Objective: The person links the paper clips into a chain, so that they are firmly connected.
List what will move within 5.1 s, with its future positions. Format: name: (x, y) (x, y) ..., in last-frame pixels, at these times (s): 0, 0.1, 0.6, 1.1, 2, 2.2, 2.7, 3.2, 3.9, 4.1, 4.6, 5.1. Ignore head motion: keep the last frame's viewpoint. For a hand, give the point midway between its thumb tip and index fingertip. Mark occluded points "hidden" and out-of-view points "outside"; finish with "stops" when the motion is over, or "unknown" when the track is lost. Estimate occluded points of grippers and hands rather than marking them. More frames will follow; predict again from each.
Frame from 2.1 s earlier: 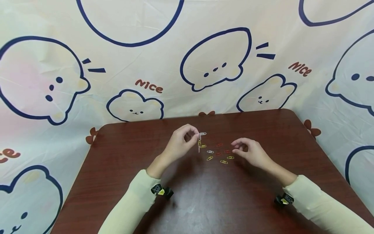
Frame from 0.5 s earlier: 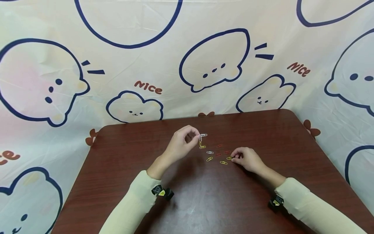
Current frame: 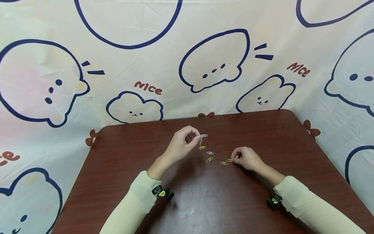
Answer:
paper clip chain: (201, 143) (201, 143) (201, 143) (202, 143) (202, 144) (204, 144) (205, 145) (206, 145) (206, 145) (205, 143) (204, 144) (210, 144)
yellow paper clip: (230, 160) (230, 160) (230, 158) (232, 154) (233, 141) (230, 138) (219, 136) (210, 136) stops
right hand: (228, 160) (229, 160) (230, 160) (230, 154) (232, 141) (230, 138) (218, 136) (209, 135) stops

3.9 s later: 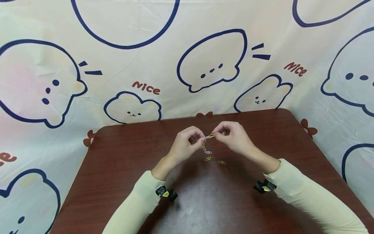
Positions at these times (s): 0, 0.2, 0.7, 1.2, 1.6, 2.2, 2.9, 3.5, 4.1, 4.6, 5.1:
yellow paper clip: (211, 135) (211, 134) (211, 134) (210, 133) (209, 135) (206, 137) (202, 138) stops
left hand: (201, 139) (199, 138) (198, 138) (199, 140) (201, 138) (200, 139) (194, 140) stops
right hand: (210, 135) (210, 134) (210, 133) (209, 133) (207, 135) (204, 137) (215, 139) (223, 144) (225, 150) (224, 152) (222, 152)

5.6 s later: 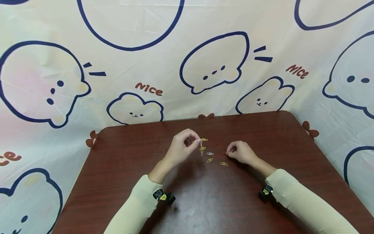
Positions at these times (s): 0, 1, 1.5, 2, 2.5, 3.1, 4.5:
red paper clip: (226, 153) (226, 139) (220, 138) (212, 138) (209, 138) (209, 139) (213, 136)
right hand: (224, 154) (225, 139) (218, 138) (210, 139) (206, 139) (208, 139) (211, 136)

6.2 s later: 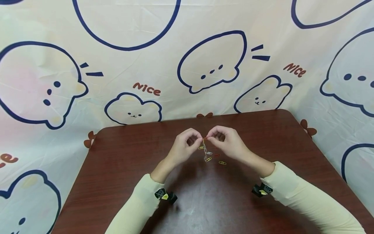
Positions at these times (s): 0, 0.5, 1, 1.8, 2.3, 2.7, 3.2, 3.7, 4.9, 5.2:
paper clip chain: (205, 150) (201, 148) (198, 147) (202, 148) stops
red paper clip: (218, 146) (218, 146) (218, 146) (218, 146) (218, 146) (218, 146) (220, 145) (226, 139) (218, 134) (212, 136)
right hand: (204, 139) (212, 134) (217, 137) (215, 146) (215, 146) (215, 147) (217, 145) (225, 138) (217, 135) (211, 136)

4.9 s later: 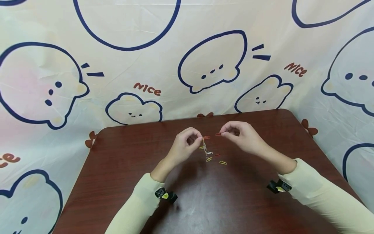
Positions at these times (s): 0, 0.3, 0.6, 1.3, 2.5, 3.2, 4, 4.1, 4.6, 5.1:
red paper clip: (218, 134) (212, 136) (210, 136) (209, 137) (213, 135) (211, 135) (206, 137) (206, 137) (205, 137) (201, 138)
right hand: (218, 134) (212, 136) (210, 136) (209, 137) (211, 135) (209, 134) (205, 137) (205, 137) (208, 138) (216, 146)

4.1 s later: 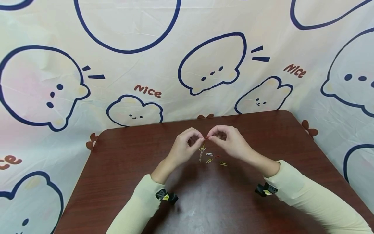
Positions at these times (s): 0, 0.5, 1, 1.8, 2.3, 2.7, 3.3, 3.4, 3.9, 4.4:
yellow paper clip: (224, 164) (224, 164) (224, 164) (224, 164) (223, 164) (222, 164) (222, 165) (222, 165) (222, 153) (222, 144)
right hand: (205, 138) (209, 139) (216, 147) (220, 164) (219, 164) (220, 163) (220, 164) (220, 164) (220, 153) (221, 144)

